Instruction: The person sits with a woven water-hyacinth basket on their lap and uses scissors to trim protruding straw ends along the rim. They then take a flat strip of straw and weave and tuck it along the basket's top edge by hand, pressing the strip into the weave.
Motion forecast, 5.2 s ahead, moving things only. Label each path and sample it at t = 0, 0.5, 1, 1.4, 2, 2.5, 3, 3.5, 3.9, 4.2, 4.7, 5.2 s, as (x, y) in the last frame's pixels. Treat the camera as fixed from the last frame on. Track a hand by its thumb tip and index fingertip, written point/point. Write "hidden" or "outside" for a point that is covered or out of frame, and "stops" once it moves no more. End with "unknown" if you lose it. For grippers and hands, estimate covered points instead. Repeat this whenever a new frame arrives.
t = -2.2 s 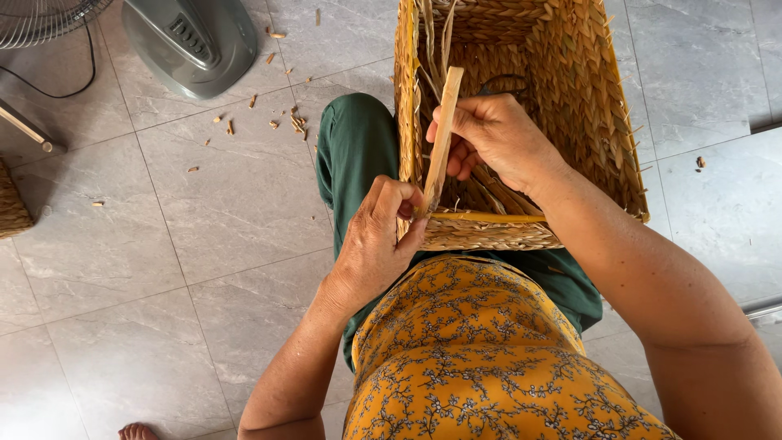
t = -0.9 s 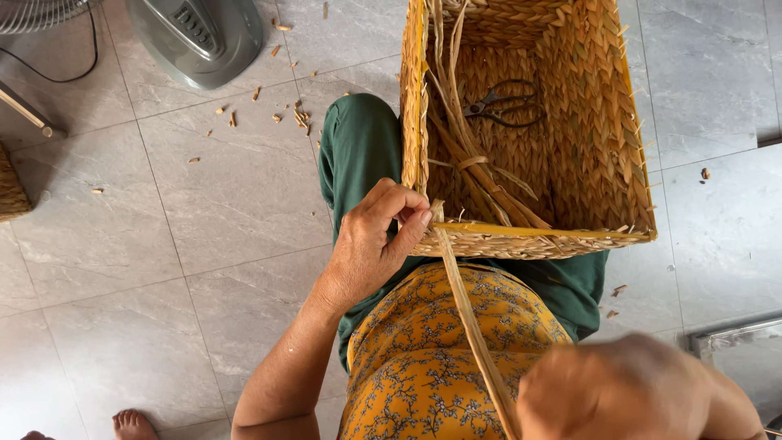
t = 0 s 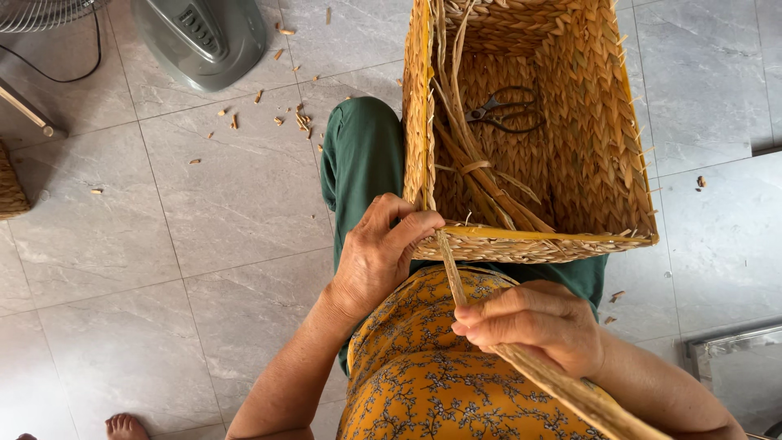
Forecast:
woven water-hyacinth basket: (528, 125) (533, 121) (532, 134) (533, 140) (538, 141) (535, 142) stops
flat straw strip: (513, 352) (498, 93) (507, 142) (481, 159) (459, 161) (452, 180) (457, 310) (541, 351) (559, 356) (564, 131) (478, 138) (467, 163)
left hand: (428, 226)/(437, 215) (444, 224)/(435, 216) (437, 232)/(436, 216) (439, 230)/(431, 218) (438, 242)/(439, 207) (435, 223)/(431, 219) (434, 224)/(424, 221) (430, 222)/(421, 216) (424, 233)/(437, 224) (445, 236)/(445, 218) (445, 239)/(450, 225) (443, 235)/(433, 229)
right hand: (481, 349)/(474, 332) (501, 64)/outside (534, 92)/(527, 82) (483, 119)/(466, 132) (455, 136)/(444, 153) (472, 234)/(480, 215) outside/(512, 437) (488, 332)/(478, 309) (497, 336)/(489, 320) (485, 190)/(465, 180) (510, 76)/(503, 64) (475, 115)/(458, 133)

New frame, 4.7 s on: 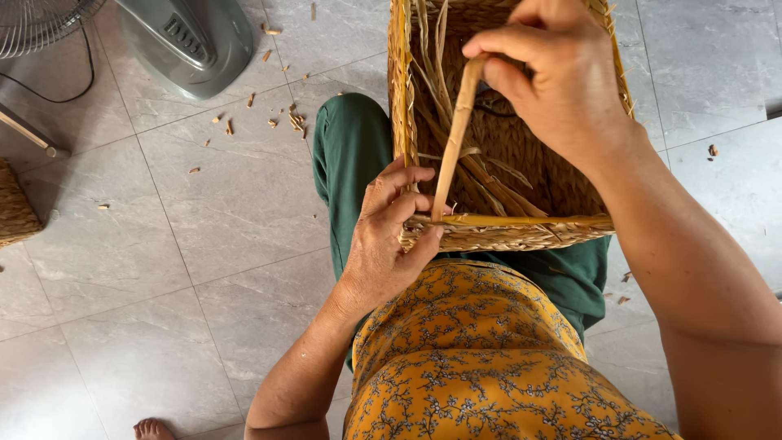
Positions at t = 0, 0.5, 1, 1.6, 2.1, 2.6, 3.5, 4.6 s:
woven water-hyacinth basket: (513, 120) (515, 124) (517, 127) (516, 128) (517, 130) (512, 133) stops
flat straw strip: (459, 125) (451, 151) (445, 156) (439, 169) (447, 169) (433, 204) (471, 351) (410, 117)
left hand: (436, 230)/(439, 215) (434, 226)/(423, 221) (437, 232)/(421, 222) (436, 234)/(422, 214) (434, 225)/(433, 216) (428, 222)/(422, 221) (425, 221)/(419, 217) (434, 220)/(425, 222)
right hand: (487, 58)/(478, 46) (454, 102)/(440, 121) (442, 110)/(431, 131) (436, 138)/(429, 155) (459, 243)/(467, 221) (462, 291)/(459, 280) (457, 336)/(450, 326) (484, 264)/(467, 246)

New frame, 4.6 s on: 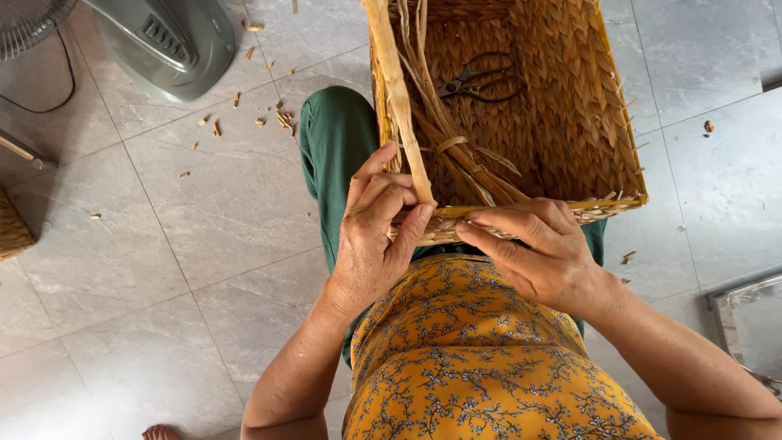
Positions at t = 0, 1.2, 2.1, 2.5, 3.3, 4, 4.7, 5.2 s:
woven water-hyacinth basket: (503, 112) (508, 129) (511, 126) (510, 125) (510, 125) (511, 128) (510, 124) (517, 124)
flat straw strip: (397, 98) (406, 99) (461, 323) (465, 314) (469, 315) (542, 351) (430, 100) (449, 113)
left hand: (429, 205)/(420, 208) (425, 195)/(424, 189) (434, 185)/(446, 178) (430, 175)/(432, 169) (447, 183)/(437, 176) (425, 211)/(426, 189) (430, 196)/(423, 191) (444, 192)/(433, 193)
right hand: (484, 248)/(464, 230) (466, 228)/(455, 205) (464, 223)/(451, 201) (473, 219)/(463, 203) (464, 232)/(455, 218) (451, 277)/(448, 262) (421, 30)/(423, 37) (459, 58)/(445, 79)

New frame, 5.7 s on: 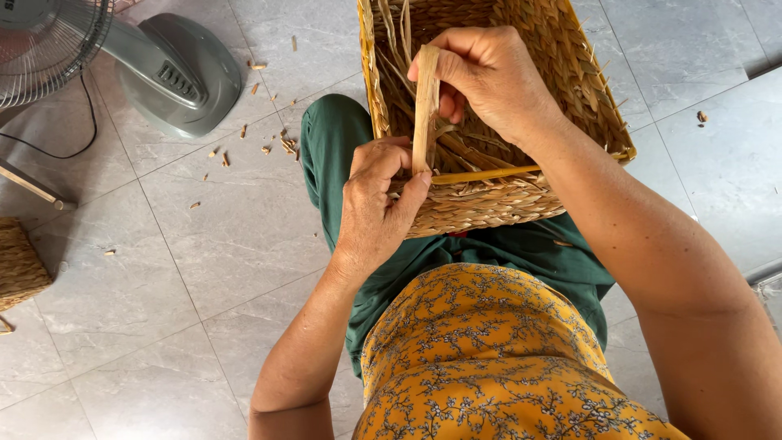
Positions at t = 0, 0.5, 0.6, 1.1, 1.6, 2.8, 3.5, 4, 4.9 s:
flat straw strip: (425, 108) (424, 120) (423, 124) (416, 143) (416, 139) (486, 277) (502, 282) (479, 269) (433, 207)
left hand: (426, 176)/(420, 174) (429, 187)/(414, 172) (429, 187)/(412, 170) (420, 194)/(409, 167) (412, 170)/(406, 170) (417, 169)/(410, 171) (423, 195)/(419, 177) (422, 175)/(422, 162) (417, 174)/(421, 167)
right hand: (426, 53)/(416, 74) (422, 69)/(412, 91) (420, 76)/(410, 98) (410, 114)/(406, 133) (438, 198)/(432, 187) (461, 243)/(446, 226) (465, 265)/(455, 245) (455, 257)/(442, 237) (443, 229)/(431, 181)

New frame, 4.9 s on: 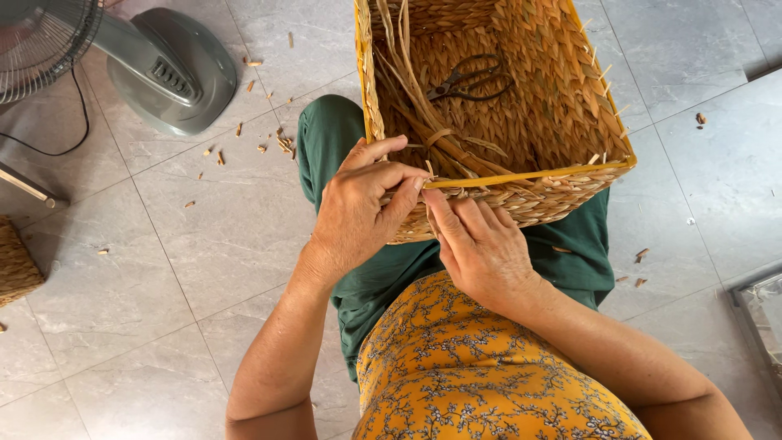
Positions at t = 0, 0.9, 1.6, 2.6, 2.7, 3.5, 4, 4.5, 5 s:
flat straw strip: (431, 214) (434, 214) (485, 304) (423, 77) (433, 70) (444, 124) (428, 144) (425, 152) (426, 144)
left hand: (415, 180)/(419, 173) (426, 173)/(419, 175) (420, 190)/(419, 181) (421, 178)/(416, 181) (426, 176)/(419, 180) (429, 197)/(420, 186) (429, 199)/(409, 175) (420, 202)/(410, 172) (427, 185)/(420, 179)
right hand: (442, 236)/(430, 187) (432, 240)/(450, 215) (476, 281)/(477, 276) (442, 173)/(451, 166) (446, 179)/(457, 172) (443, 73)/(434, 89) (420, 112)/(410, 126) (416, 131)/(406, 146) (425, 150)/(415, 156)

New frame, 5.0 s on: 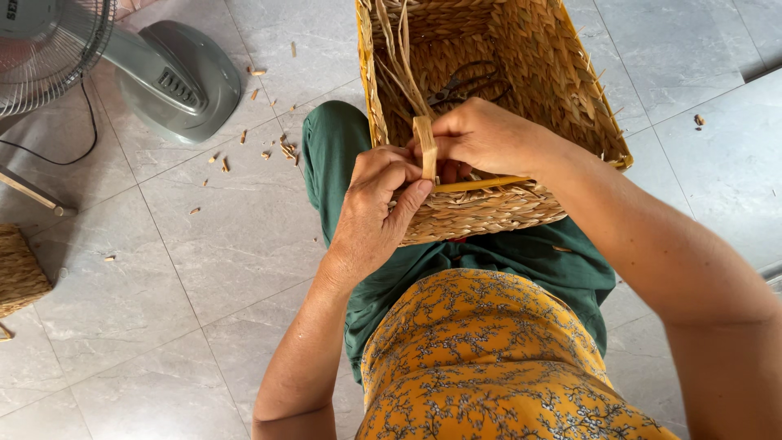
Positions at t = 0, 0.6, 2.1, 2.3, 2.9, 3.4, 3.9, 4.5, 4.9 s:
woven water-hyacinth basket: (487, 110) (487, 108) (489, 108) (489, 110) (494, 116) (494, 116) (494, 116) (488, 99) (468, 74)
flat straw strip: (428, 147) (428, 158) (527, 247) (521, 262) (505, 258) (503, 252) (485, 267) (471, 262) (465, 241)
left hand: (429, 185)/(423, 179) (421, 176)/(419, 178) (431, 189)/(439, 179) (426, 189)/(438, 183) (526, 296)/(520, 256) (298, 184)/(317, 186) (405, 291)/(408, 283) (420, 193)/(424, 171) (448, 213)/(446, 193)
right hand: (427, 152)/(418, 158) (437, 201)/(442, 196) (560, 286)/(566, 267) (547, 298)/(556, 283) (531, 319)/(541, 308) (546, 309)/(549, 295) (495, 224)/(490, 201) (445, 220)/(447, 212) (459, 77)/(452, 68)

